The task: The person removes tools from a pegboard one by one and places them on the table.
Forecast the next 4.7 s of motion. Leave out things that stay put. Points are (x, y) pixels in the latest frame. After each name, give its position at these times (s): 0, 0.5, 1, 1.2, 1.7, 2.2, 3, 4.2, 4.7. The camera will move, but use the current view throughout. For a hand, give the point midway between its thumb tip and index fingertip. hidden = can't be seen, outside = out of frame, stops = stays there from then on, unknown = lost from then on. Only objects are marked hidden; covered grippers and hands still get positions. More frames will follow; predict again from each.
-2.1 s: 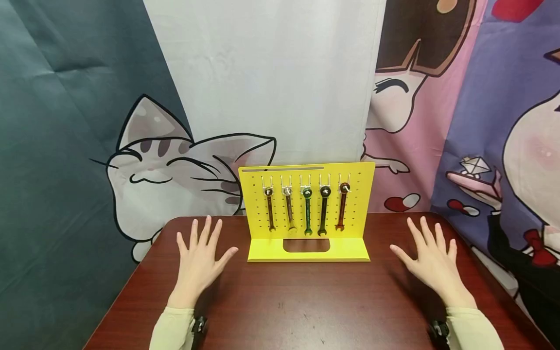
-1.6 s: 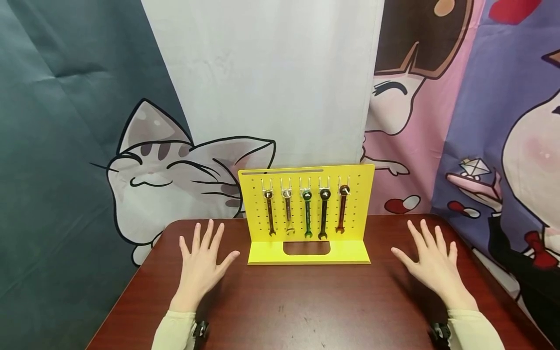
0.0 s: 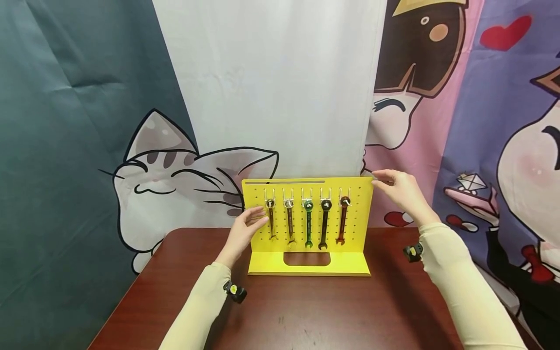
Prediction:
gold combination wrench: (272, 221) (272, 222) (273, 224) (272, 224) (271, 227) (270, 229) (230, 233) (237, 261) (237, 265)
left hand: (264, 213) (270, 212) (271, 213) (272, 213) (270, 215) (270, 217) (229, 218) (237, 249) (238, 255)

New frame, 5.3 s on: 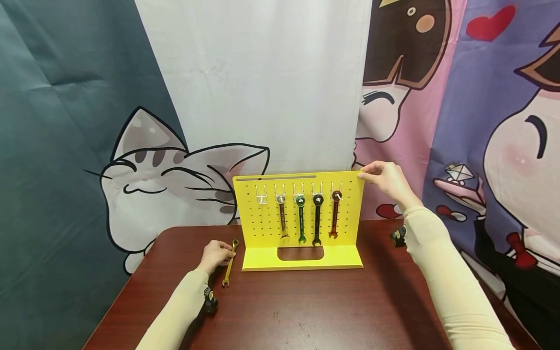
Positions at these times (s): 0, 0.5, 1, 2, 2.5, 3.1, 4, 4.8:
silver combination wrench: (283, 219) (283, 219) (283, 219) (283, 219) (284, 220) (285, 223) (284, 224) (268, 211)
left hand: (232, 254) (231, 255) (231, 249) (272, 221) (282, 215) (284, 214) (286, 215) (266, 199)

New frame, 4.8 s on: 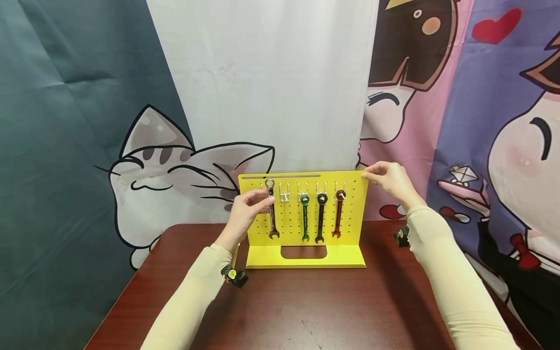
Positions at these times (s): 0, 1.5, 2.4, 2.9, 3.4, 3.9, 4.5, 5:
silver combination wrench: (272, 209) (223, 233) (224, 254) (225, 257) stops
left hand: (271, 197) (224, 215) (225, 242) (225, 246) stops

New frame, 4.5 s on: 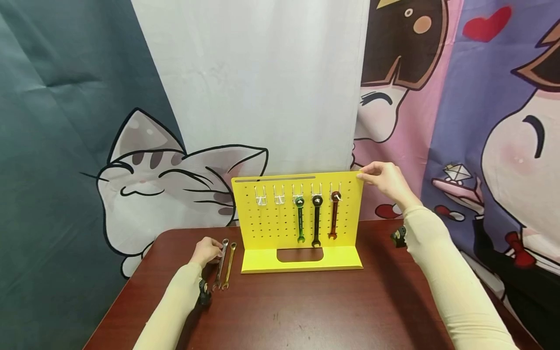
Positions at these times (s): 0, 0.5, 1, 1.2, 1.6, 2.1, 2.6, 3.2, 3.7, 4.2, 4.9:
left hand: (220, 253) (221, 253) (220, 253) (220, 252) (224, 235) (241, 228) (264, 222) (291, 217) (303, 212) (303, 217) (303, 219)

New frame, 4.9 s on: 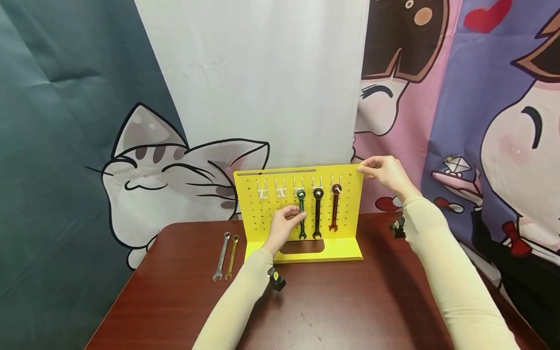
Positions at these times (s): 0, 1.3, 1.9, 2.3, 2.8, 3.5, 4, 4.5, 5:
green combination wrench: (302, 215) (304, 215) (297, 202) (269, 192) (237, 190) (210, 208) (206, 227) (206, 242) (209, 252)
left hand: (305, 212) (307, 211) (299, 196) (271, 184) (237, 182) (210, 193) (206, 215) (205, 231) (208, 241)

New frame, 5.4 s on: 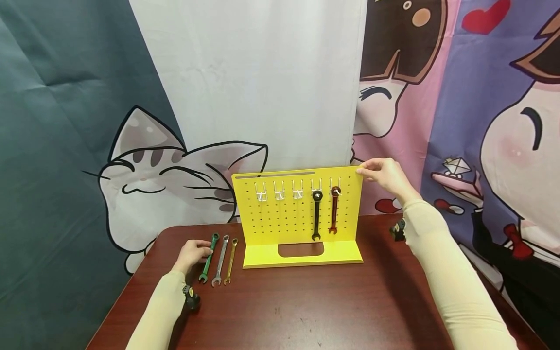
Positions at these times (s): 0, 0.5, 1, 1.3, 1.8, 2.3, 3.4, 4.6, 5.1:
left hand: (209, 249) (210, 250) (211, 250) (212, 251) (212, 251) (212, 250) (225, 229) (266, 221) (287, 220)

